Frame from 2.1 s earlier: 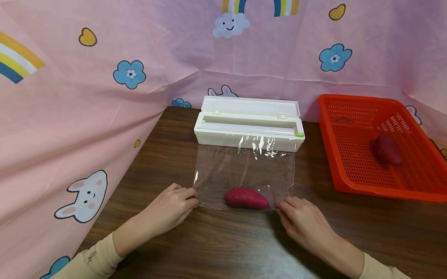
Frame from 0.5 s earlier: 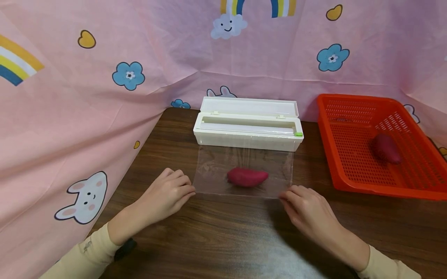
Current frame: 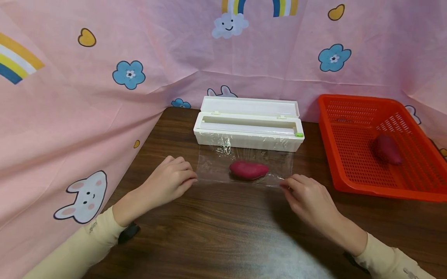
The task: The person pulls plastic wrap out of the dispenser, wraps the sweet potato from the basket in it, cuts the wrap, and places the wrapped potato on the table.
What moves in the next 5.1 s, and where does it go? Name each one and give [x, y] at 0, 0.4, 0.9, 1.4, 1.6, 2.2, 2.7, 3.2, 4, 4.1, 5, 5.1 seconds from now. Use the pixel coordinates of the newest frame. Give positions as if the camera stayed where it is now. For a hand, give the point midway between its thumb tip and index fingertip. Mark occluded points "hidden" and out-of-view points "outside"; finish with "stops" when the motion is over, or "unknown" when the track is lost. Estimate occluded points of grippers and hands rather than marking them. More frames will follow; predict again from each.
purple sweet potato: [249, 170] [249, 167] [249, 168] [249, 167] [249, 166] [249, 164] [248, 166] [247, 166] [246, 167] [246, 167] [241, 166] [240, 166]
clear plastic wrap sheet: [244, 165] [244, 163] [243, 162] [242, 162] [242, 162] [243, 161] [242, 163] [237, 161] [233, 161] [233, 162] [243, 158] [243, 158]
left hand: [189, 180] [192, 169] [197, 157] [200, 149] [201, 150] [202, 155] [201, 157] [202, 159] [200, 158] [201, 156] [229, 166] [231, 166]
right hand: [276, 188] [277, 175] [278, 164] [274, 159] [273, 159] [271, 164] [269, 166] [246, 171] [239, 170] [239, 170] stops

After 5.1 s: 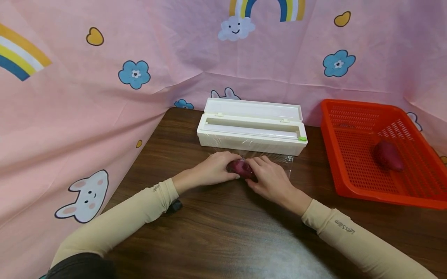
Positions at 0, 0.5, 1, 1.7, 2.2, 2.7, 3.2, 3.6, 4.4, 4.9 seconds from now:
purple sweet potato: [243, 168] [245, 168] [246, 167] [246, 168] [244, 166] [242, 162] [246, 161] [246, 158] stops
left hand: [233, 168] [233, 169] [233, 169] [234, 170] [234, 170] [235, 165] [237, 163] [237, 158] [236, 155] [225, 139]
right hand: [239, 170] [253, 172] [266, 176] [257, 169] [244, 171] [242, 165] [245, 163] [245, 157] [248, 159] [248, 159]

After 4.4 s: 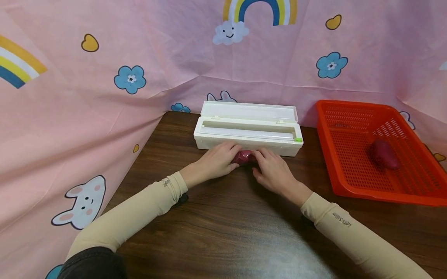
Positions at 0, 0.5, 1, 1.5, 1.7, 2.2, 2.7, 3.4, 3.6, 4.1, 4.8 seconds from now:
clear plastic wrap sheet: [244, 157] [237, 158] [235, 158] [241, 158] stops
left hand: [233, 157] [221, 142] [196, 131] [195, 134] [195, 133] [195, 134] [195, 134] [195, 134] [195, 134] [198, 130] [199, 132]
right hand: [245, 160] [245, 161] [245, 161] [252, 158] [260, 155] [287, 140] [290, 138] [290, 140] stops

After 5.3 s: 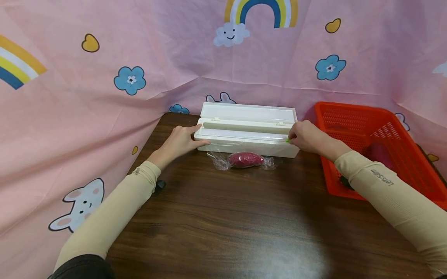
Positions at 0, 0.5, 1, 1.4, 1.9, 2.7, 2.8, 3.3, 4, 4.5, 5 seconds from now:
green slide cutter: [288, 141] [286, 140] [281, 140] [278, 140] [276, 140] [263, 138] [262, 138] [246, 137] [235, 136] [223, 135] [218, 135]
right hand: [282, 142] [280, 141] [274, 141] [275, 141] [269, 141] [261, 140] [261, 139] [245, 138] [233, 136] [222, 135] [215, 136]

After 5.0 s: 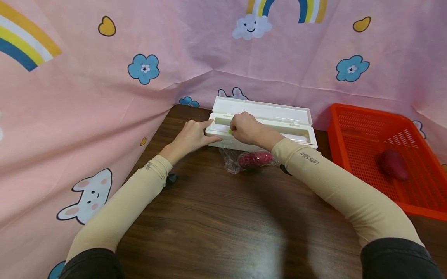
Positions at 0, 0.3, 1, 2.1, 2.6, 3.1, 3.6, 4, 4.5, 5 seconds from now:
purple sweet potato: [256, 160] [256, 160] [256, 160] [256, 160] [256, 160] [256, 160] [253, 160] [251, 159] [251, 161] [246, 170]
clear plastic wrap sheet: [249, 160] [249, 160] [249, 160] [249, 160] [249, 160] [249, 160] [242, 159] [241, 157] [241, 159] [240, 166]
green slide cutter: [230, 132] [225, 131] [217, 130] [208, 128] stops
left hand: [211, 129] [211, 130] [212, 131] [207, 134] [211, 129] [211, 128] [211, 128] [211, 129] [210, 130] [217, 141]
right hand: [229, 134] [224, 133] [215, 131] [209, 130] [217, 140] [249, 161] [257, 161] [251, 160] [250, 162] [246, 171]

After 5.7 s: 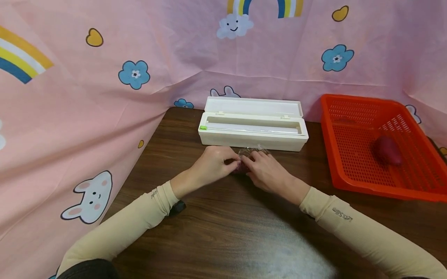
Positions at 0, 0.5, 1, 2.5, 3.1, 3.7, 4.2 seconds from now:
clear plastic wrap sheet: [243, 158] [240, 159] [243, 158] [244, 163] [252, 165] [250, 166] [246, 166]
left hand: [232, 161] [235, 179] [236, 173] [235, 167] stops
right hand: [238, 166] [239, 165] [238, 163] [239, 163] [261, 150] [255, 166] [249, 167]

